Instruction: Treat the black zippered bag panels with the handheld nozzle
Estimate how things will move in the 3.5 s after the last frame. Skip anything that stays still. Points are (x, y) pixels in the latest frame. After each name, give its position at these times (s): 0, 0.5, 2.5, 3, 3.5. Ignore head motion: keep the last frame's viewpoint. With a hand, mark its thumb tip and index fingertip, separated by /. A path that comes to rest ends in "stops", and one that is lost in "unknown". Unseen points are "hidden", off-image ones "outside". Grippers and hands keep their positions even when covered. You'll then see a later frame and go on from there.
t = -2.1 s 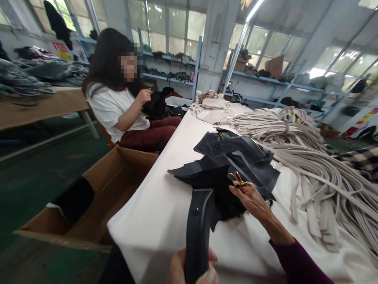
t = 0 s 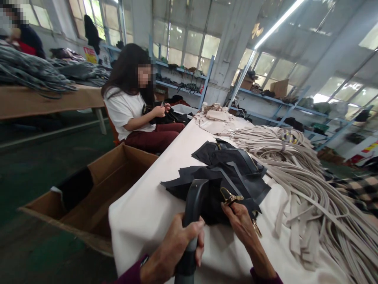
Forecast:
black handheld nozzle: (193, 211) (204, 219) hidden hidden hidden
black zippered bag panel: (214, 196) (219, 191) stops
left hand: (203, 218)/(202, 222) (213, 232)/(209, 237) unknown
right hand: (223, 203)/(234, 216) (230, 188)/(239, 200) (227, 206)/(217, 198) (221, 191)/(221, 195) (210, 210)/(210, 210)

